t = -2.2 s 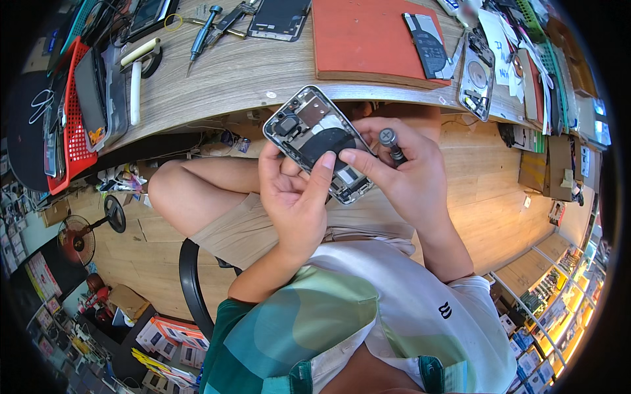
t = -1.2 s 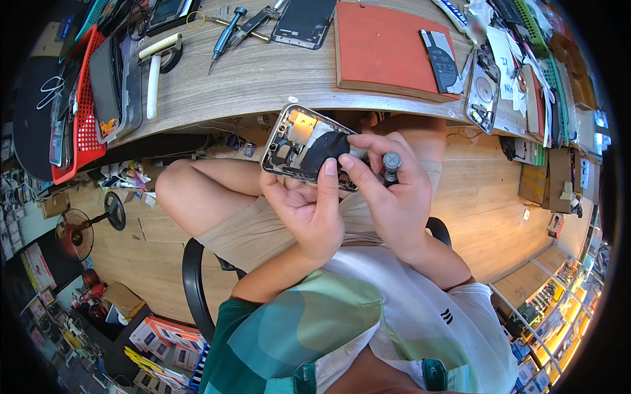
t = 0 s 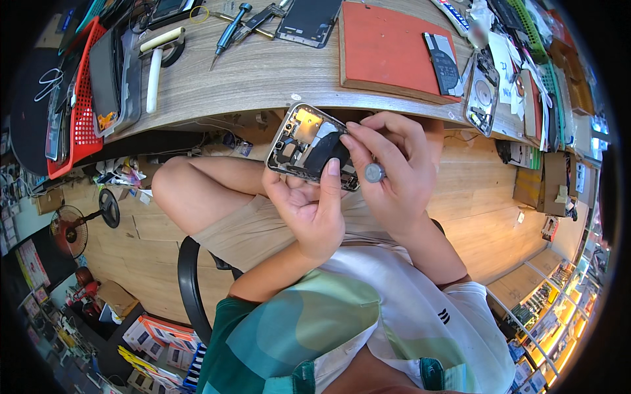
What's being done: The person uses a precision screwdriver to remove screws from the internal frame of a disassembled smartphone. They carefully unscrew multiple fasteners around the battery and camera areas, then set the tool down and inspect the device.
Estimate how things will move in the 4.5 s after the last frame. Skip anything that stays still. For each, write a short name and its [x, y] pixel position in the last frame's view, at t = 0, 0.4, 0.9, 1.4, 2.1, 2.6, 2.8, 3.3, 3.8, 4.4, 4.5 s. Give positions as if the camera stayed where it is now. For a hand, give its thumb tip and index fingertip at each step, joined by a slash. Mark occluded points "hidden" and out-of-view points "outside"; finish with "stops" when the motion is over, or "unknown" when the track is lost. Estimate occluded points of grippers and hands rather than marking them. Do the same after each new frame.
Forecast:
gray precision screwdriver: [375, 172] [370, 177] [375, 167] [381, 163] [379, 164] [380, 168] [382, 168] [382, 170] [387, 173] [399, 167] [402, 165]
left hand: [333, 168]/[283, 147] [333, 167]/[282, 145] [334, 165]/[284, 142] [335, 166]/[287, 139] [334, 163]/[296, 138] stops
right hand: [348, 144]/[355, 125] [352, 147]/[359, 139] [349, 151]/[362, 127] [350, 148]/[366, 119] [354, 147]/[368, 116] [357, 146]/[371, 115] [357, 147]/[369, 117] [360, 142]/[366, 131] [362, 141]/[369, 125] [366, 145]/[376, 130] [368, 146]/[377, 129]

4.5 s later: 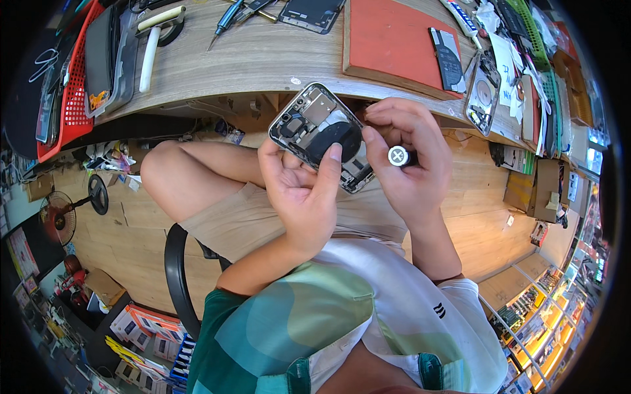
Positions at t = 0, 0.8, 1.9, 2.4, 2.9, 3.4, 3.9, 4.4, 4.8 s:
opened smartphone chassis: [322, 136] [319, 144] [320, 146] [321, 145] [322, 148] [321, 149] [317, 150] stops
gray precision screwdriver: [401, 157] [393, 162] [394, 160] [376, 174] [366, 179] [364, 181] [375, 172] [387, 161] [382, 167]
left hand: [335, 151]/[292, 125] [341, 141]/[295, 119] [342, 143]/[290, 117] [338, 143]/[288, 118] [340, 144]/[288, 125] [339, 142]/[293, 130] [334, 140]/[294, 137] stops
right hand: [367, 135]/[377, 118] [361, 146]/[364, 132] [360, 148]/[361, 134] [356, 143]/[360, 134] [356, 147]/[358, 139] stops

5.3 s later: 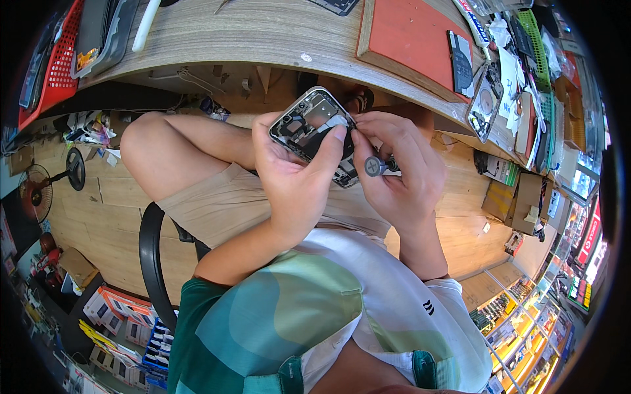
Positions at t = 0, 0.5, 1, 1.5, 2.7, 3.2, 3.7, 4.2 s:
opened smartphone chassis: [320, 135] [321, 134] [322, 133] [321, 134] [345, 170] [343, 178] [344, 179] [335, 173]
gray precision screwdriver: [380, 167] [378, 168] [372, 169] [375, 166] [433, 154] [437, 158] [452, 150] [387, 199]
left hand: [340, 129]/[295, 114] [344, 132]/[298, 113] [344, 129]/[300, 112] [344, 128]/[299, 111] [330, 170]/[328, 109] [339, 176]/[325, 140] [340, 175]/[337, 136] [333, 161]/[334, 131]
right hand: [360, 139]/[366, 128] [364, 136]/[366, 127] [361, 139]/[365, 128] [360, 139]/[364, 127] [391, 158]/[391, 142] [397, 158]/[389, 139] [413, 143]/[406, 118] [384, 185]/[355, 151]

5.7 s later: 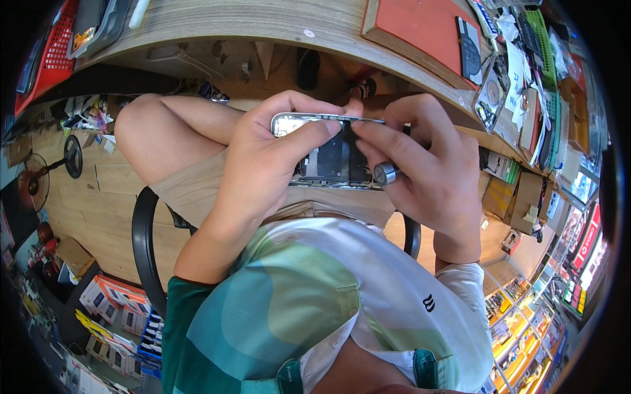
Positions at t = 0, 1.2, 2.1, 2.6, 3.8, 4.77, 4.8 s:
gray precision screwdriver: [387, 171] [364, 166] [365, 167] [363, 164] [361, 172] [385, 140] [385, 138]
left hand: [334, 124]/[336, 109] [312, 118]/[338, 112] [309, 123]/[339, 112] [317, 127]/[341, 114] [324, 128]/[335, 114] stops
right hand: [380, 151]/[362, 124] [377, 146]/[357, 117] [379, 146]/[357, 118] [380, 150]/[361, 121] [376, 149]/[356, 119] [370, 142]/[364, 119] [369, 139]/[365, 117]

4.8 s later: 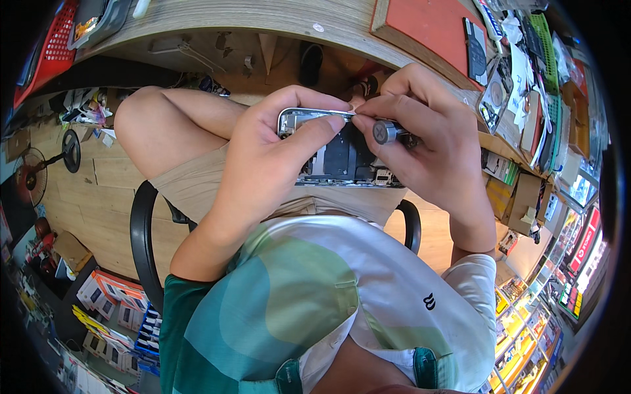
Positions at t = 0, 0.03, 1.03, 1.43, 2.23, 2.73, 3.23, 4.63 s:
opened smartphone chassis: [341, 149] [342, 147] [345, 146] [346, 146] [364, 154] [371, 155] [371, 158] [362, 154]
gray precision screwdriver: [392, 133] [393, 131] [394, 126] [395, 126] [414, 110] [419, 112] [417, 114] [444, 157]
left hand: [336, 123]/[342, 109] [336, 122]/[342, 107] [340, 117]/[346, 97] [341, 117]/[346, 100] [324, 109]/[361, 101] [331, 109]/[367, 100] [339, 114]/[366, 107] [351, 134]/[349, 115]
right hand: [377, 134]/[372, 111] [376, 131]/[374, 109] [381, 125]/[386, 107] [383, 127]/[389, 109] [387, 120]/[401, 110] [390, 121]/[404, 109] [392, 123]/[407, 110] [403, 157]/[409, 128]

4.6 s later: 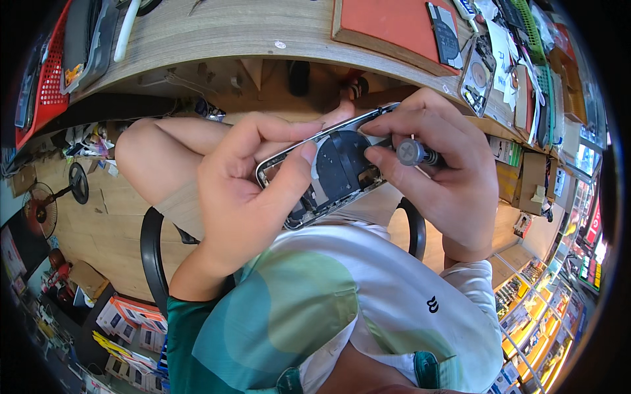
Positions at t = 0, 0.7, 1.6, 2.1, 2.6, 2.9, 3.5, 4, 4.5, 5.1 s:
opened smartphone chassis: [333, 165] [328, 156] [326, 161] [323, 157] [324, 159] [325, 161] [323, 159] [320, 162] [324, 160] [327, 157]
gray precision screwdriver: [420, 155] [387, 145] [362, 142] [374, 147] [376, 141] [366, 142] [364, 146] [364, 148] [392, 138] [389, 127]
left hand: [316, 149]/[314, 130] [309, 155]/[307, 132] [309, 153]/[305, 132] [303, 149]/[302, 131] [309, 153]/[305, 133] [311, 152]/[309, 131] [311, 151]/[307, 129] [309, 147]/[307, 127] [302, 144]/[301, 126] [302, 139]/[305, 122]
right hand: [378, 161]/[378, 131] [353, 143]/[362, 127] [362, 148]/[359, 122] [360, 144]/[359, 122] [359, 142]/[354, 121] [360, 147]/[357, 125] [370, 153]/[361, 127] [368, 152]/[361, 127] [344, 171]/[372, 113] [347, 169]/[375, 116]

